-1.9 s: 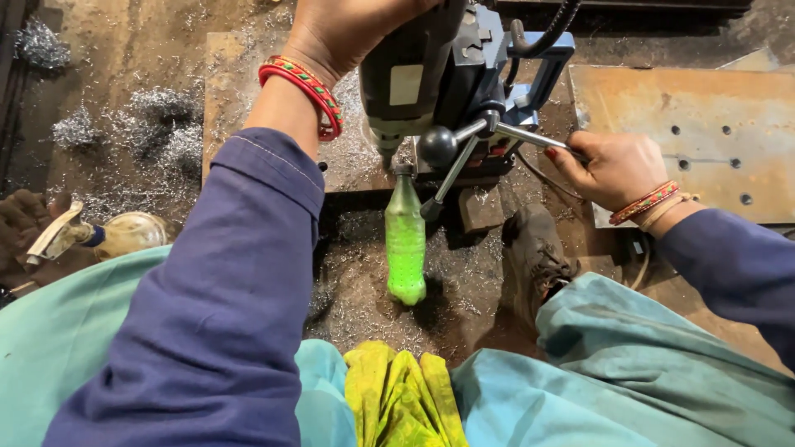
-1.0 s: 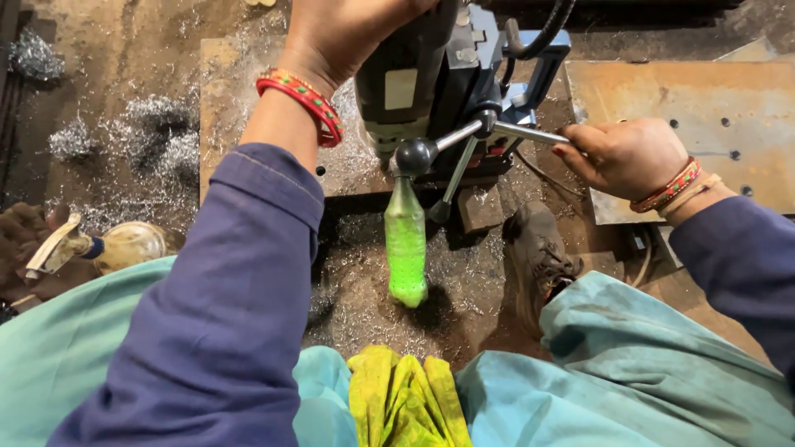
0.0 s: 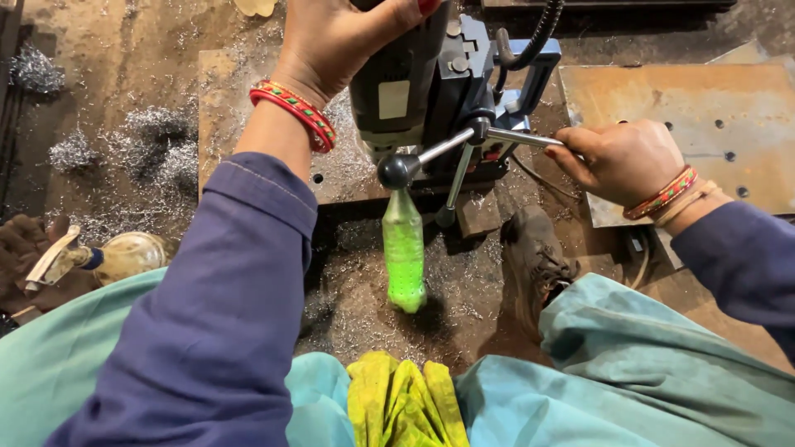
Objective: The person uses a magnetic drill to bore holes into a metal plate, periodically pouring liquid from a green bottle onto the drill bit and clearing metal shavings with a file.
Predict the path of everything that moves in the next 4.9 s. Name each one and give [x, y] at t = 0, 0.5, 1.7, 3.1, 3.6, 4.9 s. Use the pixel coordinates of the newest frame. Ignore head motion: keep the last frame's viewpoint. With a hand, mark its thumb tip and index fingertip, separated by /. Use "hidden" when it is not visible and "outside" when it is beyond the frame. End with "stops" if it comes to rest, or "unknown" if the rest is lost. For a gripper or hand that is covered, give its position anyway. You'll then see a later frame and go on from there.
left hand: [421, 8]/outside [372, 34]/outside [413, 106]/[408, 169] [411, 179]/[400, 181] [420, 168]/[403, 176] [427, 257]/[384, 255]
right hand: [554, 153]/[567, 144] [590, 141]/[562, 134] [486, 173]/[499, 109] [550, 139]/[550, 131] [545, 154]/[554, 139] [558, 154]/[573, 149]

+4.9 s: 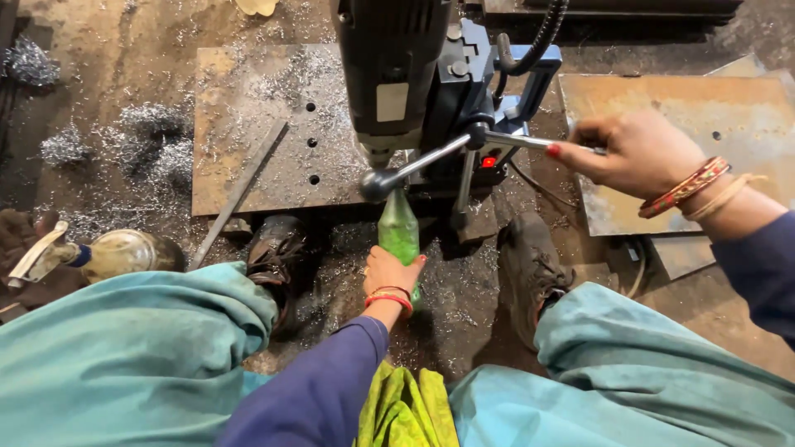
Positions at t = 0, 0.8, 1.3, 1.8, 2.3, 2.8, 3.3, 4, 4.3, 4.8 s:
green plastic bottle: [400, 246] [409, 264] stops
left hand: [424, 259]/[381, 256] [421, 263]/[390, 266] [425, 266]/[391, 269] [305, 125]/[316, 135] [421, 165]/[391, 188] [416, 169]/[401, 187] stops
right hand: [556, 159]/[572, 156] [547, 150]/[565, 143] [546, 149]/[566, 145] [546, 149]/[567, 143] [559, 143]/[559, 142] [551, 144]/[546, 146] stops

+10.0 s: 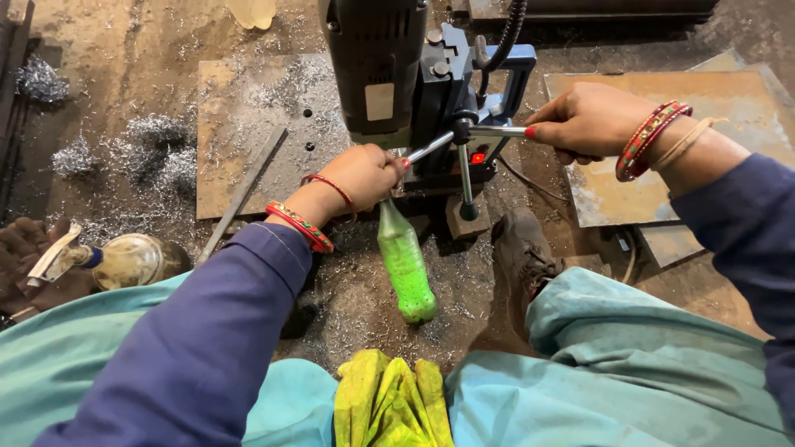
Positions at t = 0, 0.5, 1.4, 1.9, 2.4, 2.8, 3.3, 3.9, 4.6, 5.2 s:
right hand: [532, 133]/[529, 133] [527, 127]/[534, 130] [543, 122]/[545, 133] [534, 121]/[546, 136] [530, 118]/[544, 138] [534, 114]/[543, 127] stops

